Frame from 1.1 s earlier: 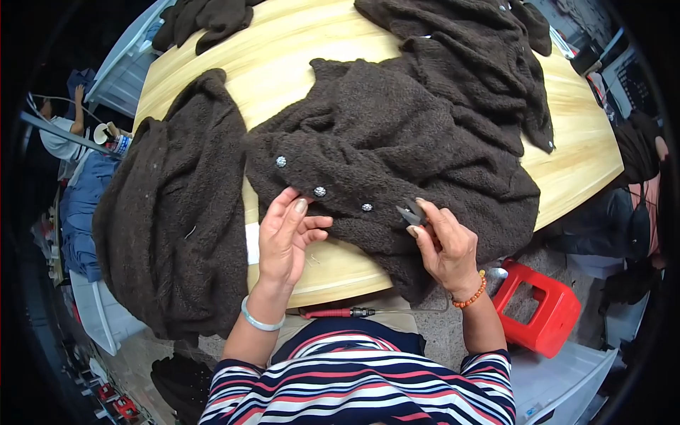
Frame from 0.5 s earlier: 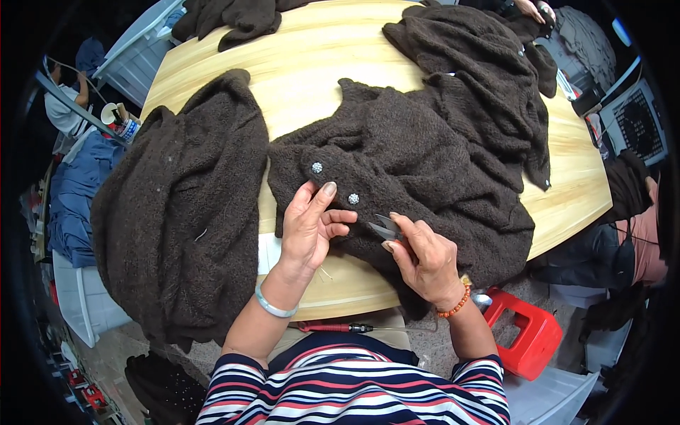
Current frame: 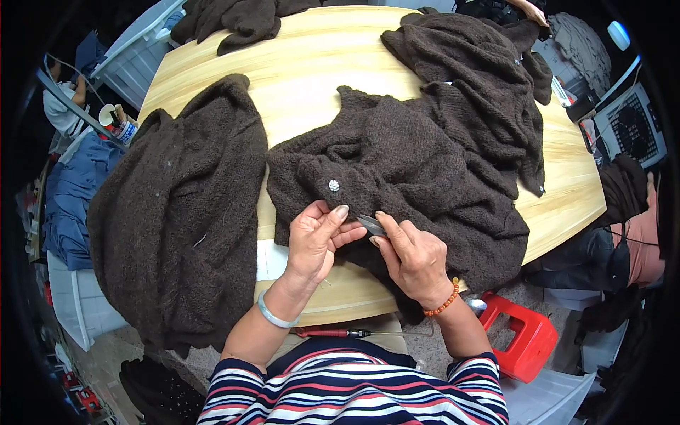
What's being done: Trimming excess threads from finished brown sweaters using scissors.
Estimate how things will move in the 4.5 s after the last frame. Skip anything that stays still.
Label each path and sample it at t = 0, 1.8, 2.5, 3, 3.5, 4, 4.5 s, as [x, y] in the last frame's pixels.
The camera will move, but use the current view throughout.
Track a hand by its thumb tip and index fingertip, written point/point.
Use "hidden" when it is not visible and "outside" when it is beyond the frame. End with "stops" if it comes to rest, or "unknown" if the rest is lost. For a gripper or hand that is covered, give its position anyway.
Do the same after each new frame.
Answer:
orange-handled thread snips: [373, 226] [377, 227] [373, 230] [361, 235] [359, 234] [329, 228] [328, 222]
left hand: [340, 208]/[342, 202] [319, 224]/[313, 195] [308, 217]/[311, 213] [299, 232]/[296, 224] [309, 223]/[308, 216] [304, 231]/[303, 227] [319, 238]/[318, 236]
right hand: [379, 239]/[381, 211] [379, 244]/[388, 214] [378, 246]/[385, 216] [367, 252]/[374, 222] [364, 250]/[371, 220] [340, 245]/[342, 214] [339, 239]/[342, 210]

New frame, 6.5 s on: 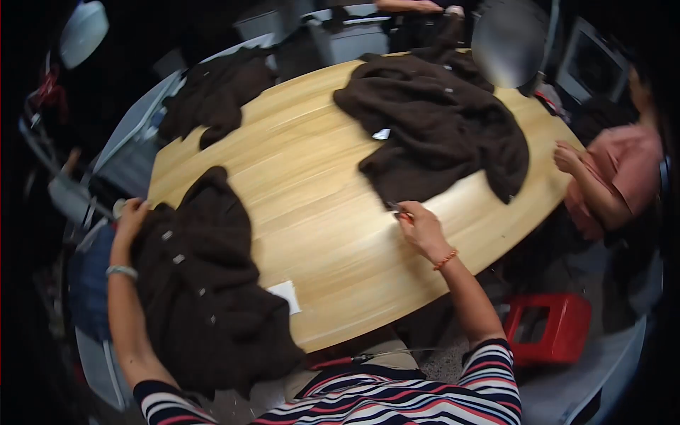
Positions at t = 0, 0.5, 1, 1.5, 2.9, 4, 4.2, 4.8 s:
orange-handled thread snips: [398, 210] [309, 309] [238, 373] [207, 398] [120, 225] [142, 252] hidden hidden
red air blow gun: [331, 362] [331, 362] [331, 356] [394, 342] [379, 251] [384, 246] [384, 245] [390, 243]
left hand: [123, 199]/[119, 199] [312, 372]/[300, 339] [253, 384]/[261, 375] [220, 408]/[227, 401] [117, 228]/[119, 229] [139, 258]/[142, 256] [144, 263]/[146, 264] [135, 216]/[133, 214]
right hand: [399, 215]/[397, 206] [316, 315]/[296, 308] [344, 365]/[344, 350] [406, 350]/[404, 342] [378, 261]/[377, 247] [385, 254]/[388, 242] [384, 253]/[387, 241] [393, 247]/[394, 238]

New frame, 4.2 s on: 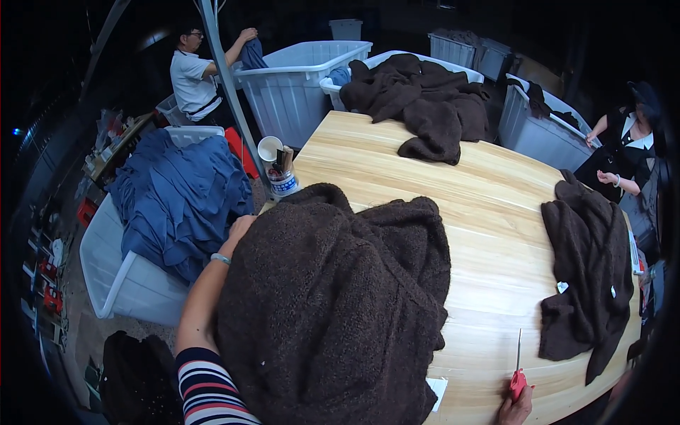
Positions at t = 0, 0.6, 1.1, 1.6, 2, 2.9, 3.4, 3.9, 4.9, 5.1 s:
red air blow gun: [518, 384] [519, 381] [518, 379] [516, 382] [504, 379] [513, 381] [510, 378] [492, 374] [604, 358] [612, 340]
heap of brown sweaters with white tags: [588, 271] [588, 271] [588, 271] [588, 271] [588, 271] [588, 271] [588, 271] [588, 271] [588, 271] [575, 284]
left hand: [251, 222]/[251, 223] [287, 173]/[284, 169] [269, 144]/[270, 133] [276, 159]/[277, 152] [267, 142]/[270, 131] [271, 169]/[272, 145] [268, 169]/[267, 143] [227, 282]/[243, 281] unknown
right hand: [512, 389]/[519, 378] [517, 384]/[518, 375] [515, 385]/[518, 374] [512, 388]/[519, 376] [499, 391]/[511, 386] [506, 396]/[515, 387] [503, 390]/[513, 384] [485, 390]/[491, 391] [596, 362]/[589, 371] [607, 340]/[605, 351]

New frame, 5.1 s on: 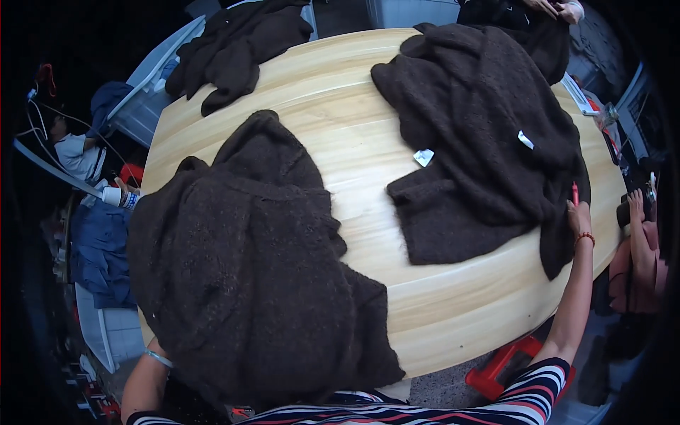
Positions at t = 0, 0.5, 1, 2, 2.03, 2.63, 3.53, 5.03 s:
red air blow gun: [575, 194] [489, 188] [503, 257] [468, 348] [466, 351] [474, 252] [562, 221] [615, 262]
brown sweater with silver buttons: [255, 276] [255, 276] [301, 253] [284, 253] [285, 251] [333, 256] [362, 284] [331, 324]
heap of brown sweaters with white tags: [483, 143] [454, 127] [426, 106] stops
right hand: [566, 197]/[570, 210] [476, 203]/[489, 205] [496, 280]/[501, 282] [464, 368]/[467, 361] [458, 372]/[463, 365] [450, 280]/[460, 267] [548, 244]/[547, 249] [590, 283]/[594, 257]

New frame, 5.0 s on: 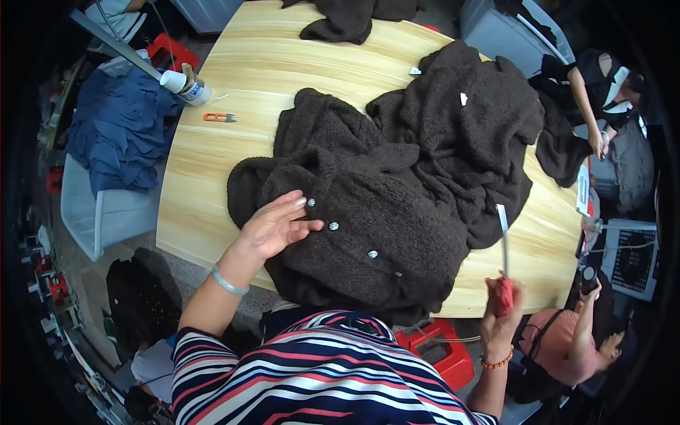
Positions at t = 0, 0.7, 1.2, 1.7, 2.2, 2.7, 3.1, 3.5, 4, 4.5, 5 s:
red air blow gun: [506, 293] [390, 269] [398, 278] [425, 297] [447, 302] [485, 288] [458, 284] [419, 319] [401, 323] [566, 277] [493, 272]
brown sweater with silver buttons: [356, 234] [354, 223] [359, 222] [370, 226] [376, 235] [363, 246] [349, 228] [352, 223] [479, 154] [554, 129] [468, 117]
left hand: [296, 200]/[303, 194] [306, 185]/[323, 189] [326, 199]/[335, 203] [354, 221]/[363, 223] [371, 243]/[373, 251] [428, 283]/[434, 281] [288, 180]/[280, 157] [277, 184]/[279, 171] unknown
right hand: [488, 292]/[496, 281] [396, 286]/[402, 268] [410, 293]/[413, 274] [434, 312]/[434, 291] [452, 313]/[453, 298] [476, 300]/[476, 286] [453, 295]/[453, 279] [419, 327]/[414, 309] [410, 332]/[396, 307] [555, 276]/[573, 263] [488, 279]/[491, 258]

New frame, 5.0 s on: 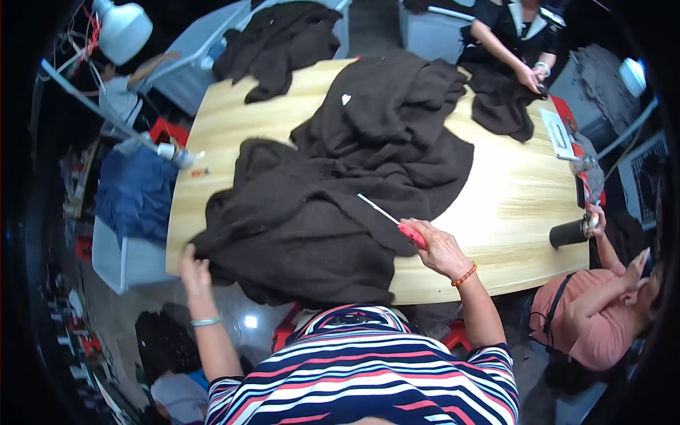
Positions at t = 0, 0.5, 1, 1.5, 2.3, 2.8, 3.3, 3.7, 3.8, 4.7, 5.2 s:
red air blow gun: [412, 235] [366, 220] [408, 207] [390, 211] [330, 235] [344, 248] [325, 248] [284, 253] [292, 250] [316, 260] [304, 264]
brown knit sweater: [303, 239] [282, 232] [266, 227] [275, 228] [275, 228] [275, 228] [275, 228] [277, 228] [274, 227] [278, 228] [279, 231]
left hand: [183, 237]/[182, 233] [249, 232]/[241, 207] [188, 252]/[190, 243] [325, 264]/[320, 235] [328, 261]/[326, 240] [326, 260]/[324, 238] [250, 230]/[241, 218] [251, 239]/[250, 228] [249, 239]/[245, 225] [271, 225]/[274, 221] [246, 239]/[241, 229]
right hand: [411, 244]/[400, 220] [361, 237]/[363, 212] [393, 231]/[391, 217] [378, 223]/[390, 215] [329, 245]/[340, 233] [343, 256]/[355, 247] [321, 256]/[330, 244] [288, 260]/[299, 249] [291, 259]/[300, 249] [312, 265]/[326, 257] [301, 271]/[313, 261]

